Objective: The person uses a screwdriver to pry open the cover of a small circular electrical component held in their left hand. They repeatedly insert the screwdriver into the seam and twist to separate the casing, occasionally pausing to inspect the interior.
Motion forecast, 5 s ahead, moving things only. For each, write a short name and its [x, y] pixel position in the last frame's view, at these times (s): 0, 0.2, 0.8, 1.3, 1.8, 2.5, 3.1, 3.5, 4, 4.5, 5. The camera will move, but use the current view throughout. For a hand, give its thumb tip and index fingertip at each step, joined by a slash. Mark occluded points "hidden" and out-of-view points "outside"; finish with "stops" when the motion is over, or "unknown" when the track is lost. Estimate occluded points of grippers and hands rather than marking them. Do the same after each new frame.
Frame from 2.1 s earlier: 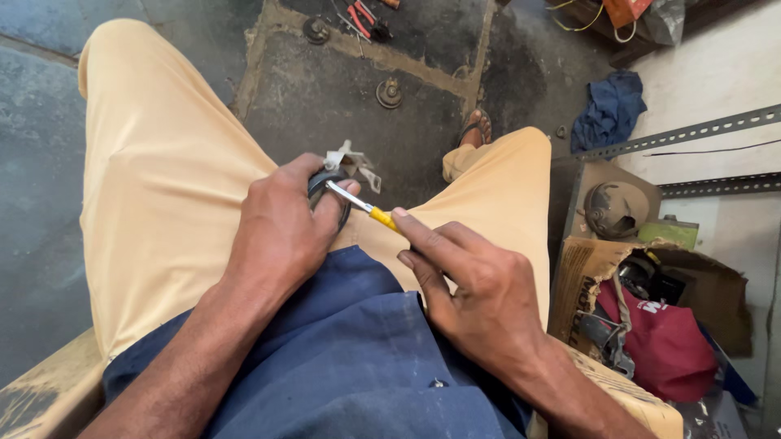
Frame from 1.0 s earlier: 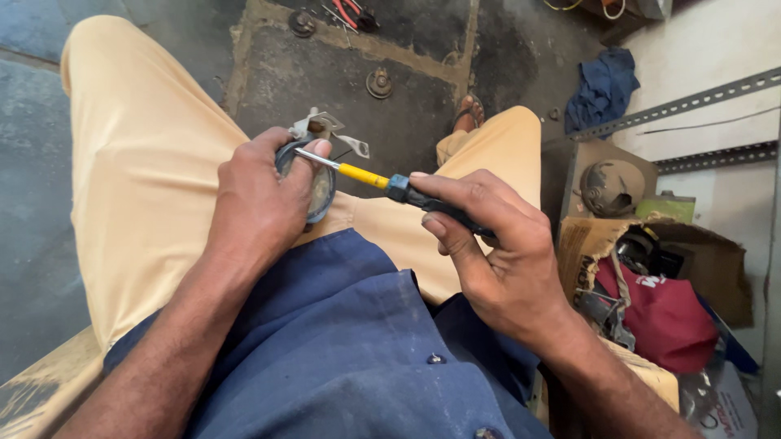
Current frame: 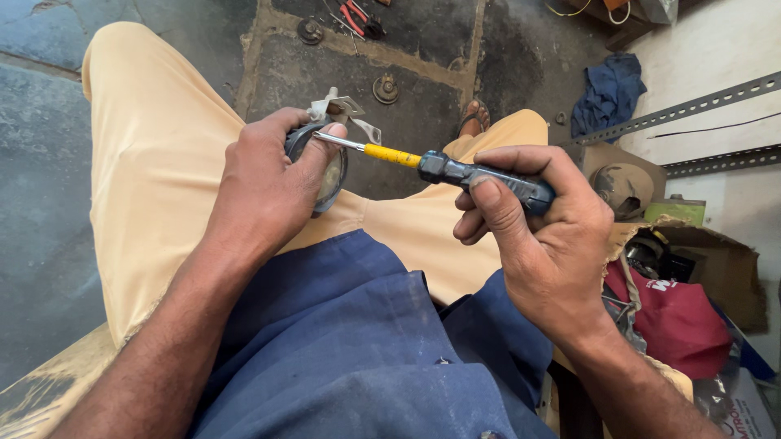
screwdriver with yellow shaft sleeve and dark handle: [433, 167] [432, 167] [423, 171] [425, 172] [423, 183] [409, 189] [407, 196] [412, 208] [387, 196] [411, 214] [436, 198]
round LED lamp with metal bracket: [317, 161] [318, 162] [308, 145] [305, 145] [306, 138] [303, 137] [301, 137] [322, 147] [324, 147] [333, 146] [335, 143]
left hand: [338, 125]/[321, 127] [338, 131]/[323, 127] [333, 123]/[314, 119] [332, 125]/[317, 121] [332, 129]/[310, 131] [327, 132]/[301, 137] [326, 134]/[300, 134] [346, 145]/[318, 140] [347, 146]/[318, 150] [357, 150]/[330, 136] [346, 147]/[330, 135]
right hand: [484, 182]/[485, 164] [481, 182]/[478, 168] [467, 192]/[463, 183] [472, 189]/[464, 183] [469, 199]/[450, 209] [432, 227]/[435, 187] [439, 224]/[425, 190] [443, 229]/[412, 194] [428, 251]/[407, 201] [438, 223]/[403, 220] [439, 224]/[446, 181]

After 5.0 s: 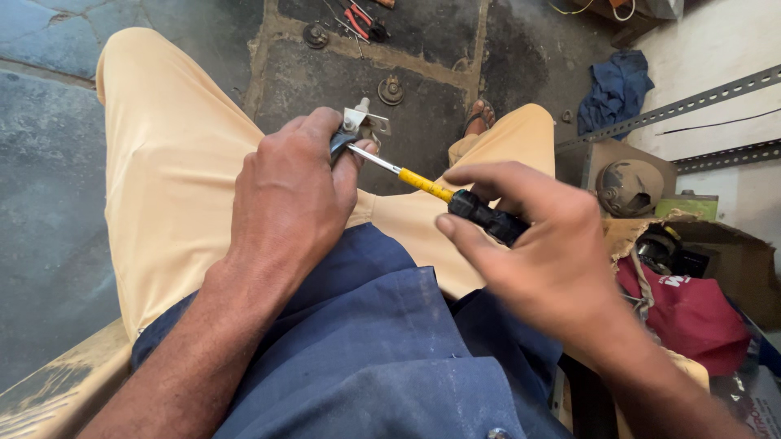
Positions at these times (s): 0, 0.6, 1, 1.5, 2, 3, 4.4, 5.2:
screwdriver with yellow shaft sleeve and dark handle: [445, 195] [437, 178] [439, 176] [443, 175] [440, 171] [438, 176] [447, 187] [408, 263]
round LED lamp with metal bracket: [344, 143] [325, 141] [325, 145] [326, 147] [322, 149] [323, 153] [396, 189] [358, 102]
left hand: [355, 146]/[339, 134] [345, 118]/[326, 122] [346, 120]/[327, 126] [346, 124]/[328, 129] [339, 128]/[321, 142] [345, 130]/[326, 142] [422, 201]/[410, 154] [271, 73]/[354, 61]
right hand: [448, 222]/[456, 178] [472, 197]/[476, 177] [467, 198]/[478, 163] [492, 179]/[487, 155] [486, 196]/[507, 143] [471, 205]/[500, 156] [401, 166]/[415, 152] [361, 216]/[371, 196]

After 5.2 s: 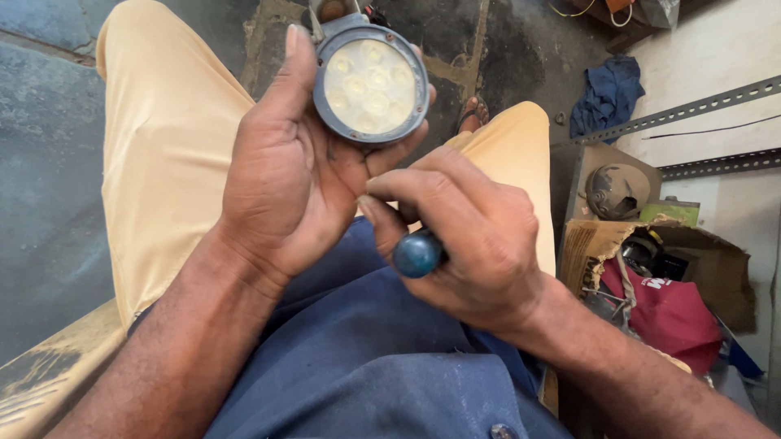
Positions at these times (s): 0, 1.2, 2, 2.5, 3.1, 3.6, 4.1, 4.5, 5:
screwdriver with yellow shaft sleeve and dark handle: [417, 252] [552, 144] [530, 79] [519, 87] [504, 83] [472, 105] [450, 112] [457, 120] [441, 143]
round LED lamp with metal bracket: [370, 85] [303, 101] [318, 103] [331, 108] [328, 110] [313, 117] [305, 119] [303, 120] [303, 128]
left hand: [281, 49]/[367, 42] [221, 30]/[347, 67] [357, 91]/[336, 62] [374, 97]/[353, 70] [364, 104]/[339, 74] [346, 114]/[323, 80] [333, 113]/[315, 93] [327, 117]/[309, 97] [326, 128]/[312, 109]
right hand: [370, 203]/[382, 182] [479, 143]/[526, 94] [603, 105]/[639, 76] [594, 107]/[643, 84] [576, 69]/[578, 86] [503, 103]/[513, 93] [469, 129]/[480, 88] [494, 130]/[482, 91] [462, 178]/[445, 117]

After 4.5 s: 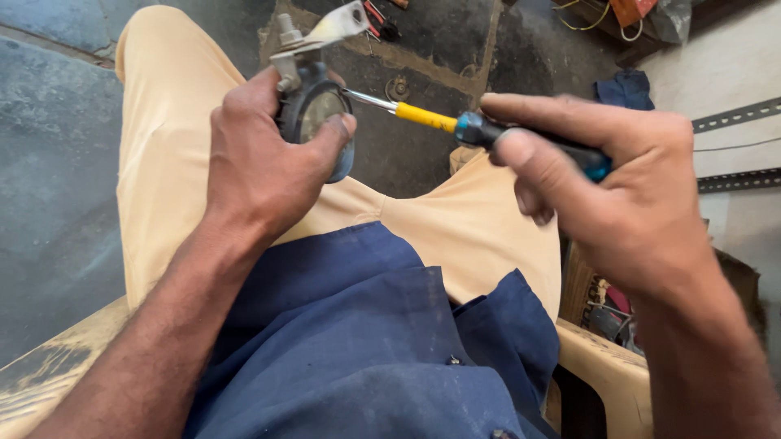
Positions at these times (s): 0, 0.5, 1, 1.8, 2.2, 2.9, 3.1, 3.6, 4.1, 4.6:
screwdriver with yellow shaft sleeve and dark handle: [471, 128] [454, 149] [468, 159] [465, 107] [462, 110] [465, 123] [465, 109] [478, 110] [482, 104] [490, 96]
left hand: [343, 120]/[326, 100] [341, 131]/[327, 112] [349, 124]/[335, 107] [342, 103]/[322, 100] [340, 113]/[321, 109] [348, 120]/[326, 116] [346, 120]/[324, 116] [354, 123]/[330, 117] [359, 114]/[333, 115] [359, 109]/[339, 115]
right hand: [507, 140]/[496, 101] [474, 186]/[460, 124] [488, 150]/[464, 141] [490, 120]/[528, 80] [500, 131]/[503, 102] [519, 113]/[519, 98] [500, 135]/[507, 96] [524, 110]/[526, 77] [525, 96]/[538, 61] [522, 101]/[553, 51]

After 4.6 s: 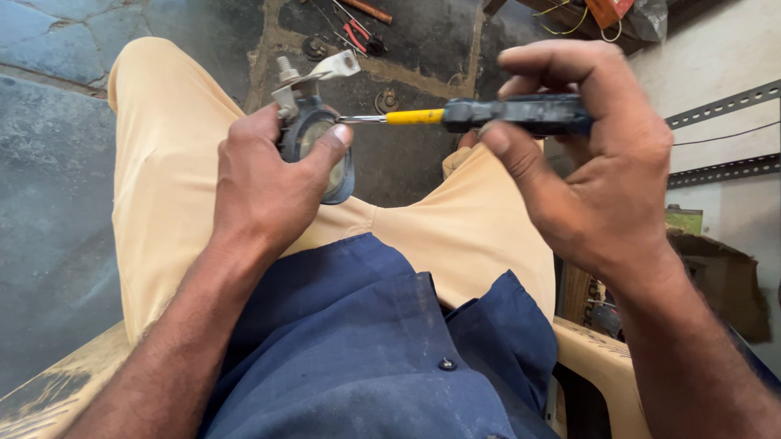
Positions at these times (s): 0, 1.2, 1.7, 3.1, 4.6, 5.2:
screwdriver with yellow shaft sleeve and dark handle: [461, 116] [574, 127] [489, 204] [488, 250] [487, 164] [527, 160]
round LED lamp with metal bracket: [317, 146] [341, 157] [400, 215] [361, 173] [302, 122] [315, 135]
left hand: [342, 132]/[324, 138] [294, 68]/[363, 123] [363, 124]/[439, 172] [291, 105]/[411, 138] [195, 81]/[320, 68] [230, 51]/[335, 91]
right hand: [491, 119]/[517, 71] [608, 110]/[653, 61] [429, 196]/[429, 164] [363, 284]/[341, 246] [476, 158]/[525, 139] [553, 147]/[629, 146]

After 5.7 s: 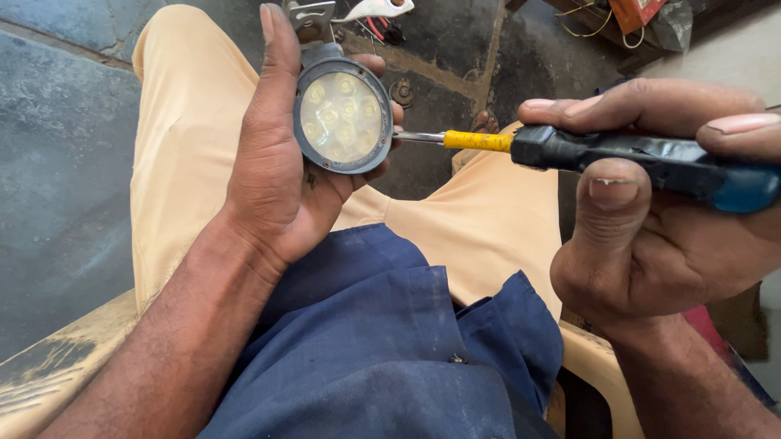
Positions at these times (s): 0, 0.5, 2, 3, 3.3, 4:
screwdriver with yellow shaft sleeve and dark handle: [549, 148] [531, 148] [426, 186] [382, 187] [406, 194] [464, 160]
round LED lamp with metal bracket: [343, 115] [344, 120] [295, 119] [293, 130] [290, 123] [283, 109]
left hand: [260, 3]/[373, 68] [267, 8]/[373, 74] [237, 18]/[314, 74] [238, 30]/[313, 93] [209, 22]/[310, 82] [153, 25]/[298, 60]
right hand: [574, 140]/[635, 133] [544, 150]/[589, 129] [439, 234]/[427, 160] [438, 247]/[396, 182] [428, 236]/[407, 176] [467, 171]/[527, 117]

